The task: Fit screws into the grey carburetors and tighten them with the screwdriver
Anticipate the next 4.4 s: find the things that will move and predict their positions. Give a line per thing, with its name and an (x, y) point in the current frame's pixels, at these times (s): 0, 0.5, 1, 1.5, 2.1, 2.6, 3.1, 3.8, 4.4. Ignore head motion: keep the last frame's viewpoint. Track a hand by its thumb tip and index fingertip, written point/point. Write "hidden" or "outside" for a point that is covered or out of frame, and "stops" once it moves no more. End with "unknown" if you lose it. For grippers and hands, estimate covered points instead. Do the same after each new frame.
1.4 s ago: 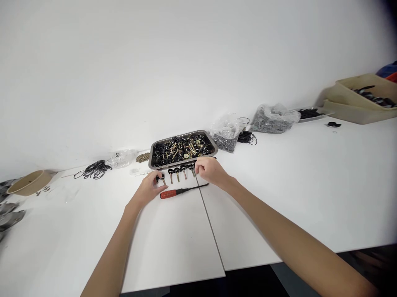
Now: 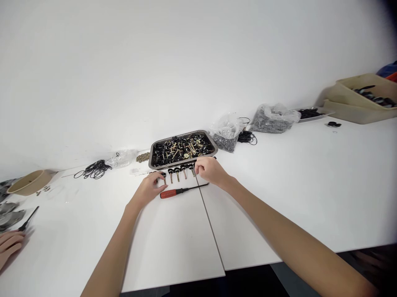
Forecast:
left hand: (166, 185)/(164, 181) (167, 185)/(164, 181) (167, 184)/(165, 180) (160, 178)/(164, 177) (159, 180)/(164, 183) (157, 180)/(162, 180) stops
right hand: (204, 167)/(199, 175) (203, 168)/(199, 175) (204, 168)/(198, 175) (203, 167)/(198, 175) (202, 167)/(197, 174) (186, 151)/(181, 151) (187, 156)/(182, 154) (184, 153)/(184, 157) (183, 154)/(184, 155)

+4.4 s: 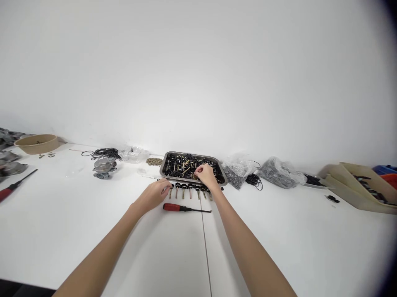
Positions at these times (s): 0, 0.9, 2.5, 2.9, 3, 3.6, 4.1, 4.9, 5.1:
grey metal carburetor: (104, 168) (113, 162) (207, 254) (194, 242) (190, 244) (191, 234) (196, 233) stops
brass screw shaft with black head: (171, 190) (165, 183) (165, 183) (165, 183) (165, 183) (165, 183) (165, 183) (167, 187) (166, 186)
left hand: (169, 188)/(172, 190) (121, 164)/(119, 157) (226, 272)/(224, 243) (202, 247)/(200, 220) (196, 246)/(195, 222) (189, 234)/(191, 219) (187, 175)/(189, 173) (168, 179)/(173, 180) (168, 178)/(173, 180)

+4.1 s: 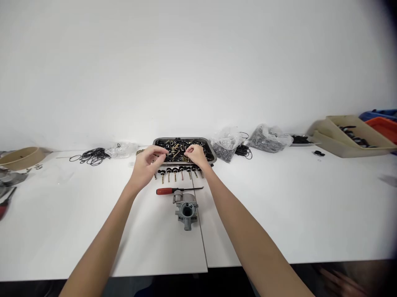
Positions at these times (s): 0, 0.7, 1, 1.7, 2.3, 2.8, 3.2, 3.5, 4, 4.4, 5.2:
brass screw shaft with black head: (155, 175) (156, 175) (155, 175) (153, 173) (153, 172) (154, 175) (156, 202) (163, 210) (172, 212) (175, 212) (177, 212)
left hand: (165, 159)/(168, 156) (154, 167)/(160, 167) (154, 167)/(159, 167) (146, 168)/(147, 167) (156, 172)/(153, 169) (155, 171)/(152, 172) (153, 197)/(148, 201) (162, 206)/(156, 209) (173, 211)/(166, 214) (175, 218)/(172, 217) (178, 219)/(178, 212)
right hand: (186, 154)/(186, 154) (185, 155)/(186, 154) (185, 150)/(186, 150) (225, 173)/(228, 173) (228, 165)/(227, 166) (184, 179)/(183, 181) (177, 187)/(173, 196) (177, 188)/(174, 201) (177, 186)/(174, 198) stops

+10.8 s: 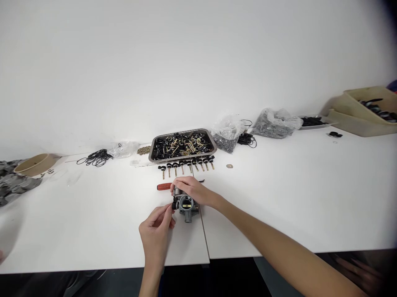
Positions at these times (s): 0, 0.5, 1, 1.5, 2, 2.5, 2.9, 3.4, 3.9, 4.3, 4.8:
red-handled screwdriver: (169, 186) (169, 186) (169, 186) (169, 186) (171, 184) (146, 172) (128, 170) (134, 170) (133, 169) (139, 170) (148, 171)
left hand: (173, 206)/(174, 208) (172, 208)/(175, 208) (169, 208)/(172, 208) (159, 166)/(148, 172) (172, 189)/(172, 187) (156, 173)/(155, 169) (135, 160)/(139, 163) (138, 160)/(139, 166) (137, 160)/(138, 165) (146, 164)/(144, 164) (153, 167)/(151, 166)
right hand: (174, 181)/(173, 194) (174, 181)/(172, 194) (174, 182)/(172, 193) (190, 164)/(187, 172) (215, 154)/(215, 157) (226, 167)/(230, 166) (225, 167)/(227, 165) (226, 168)/(228, 167) (225, 166)/(225, 165) stops

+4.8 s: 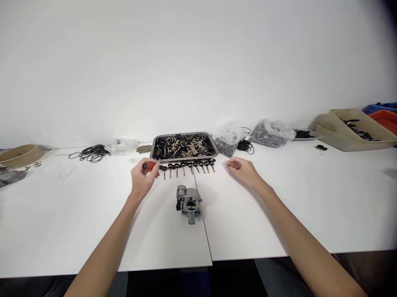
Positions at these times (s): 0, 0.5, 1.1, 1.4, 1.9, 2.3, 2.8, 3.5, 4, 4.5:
red-handled screwdriver: (161, 167) (160, 168) (152, 167) (132, 162) (122, 166) (126, 168) (130, 170) stops
left hand: (160, 165)/(157, 164) (159, 164)/(157, 164) (152, 161)/(149, 163) (131, 155)/(129, 159) (124, 156)/(122, 160) (127, 157)/(124, 161) (133, 159)/(129, 163) stops

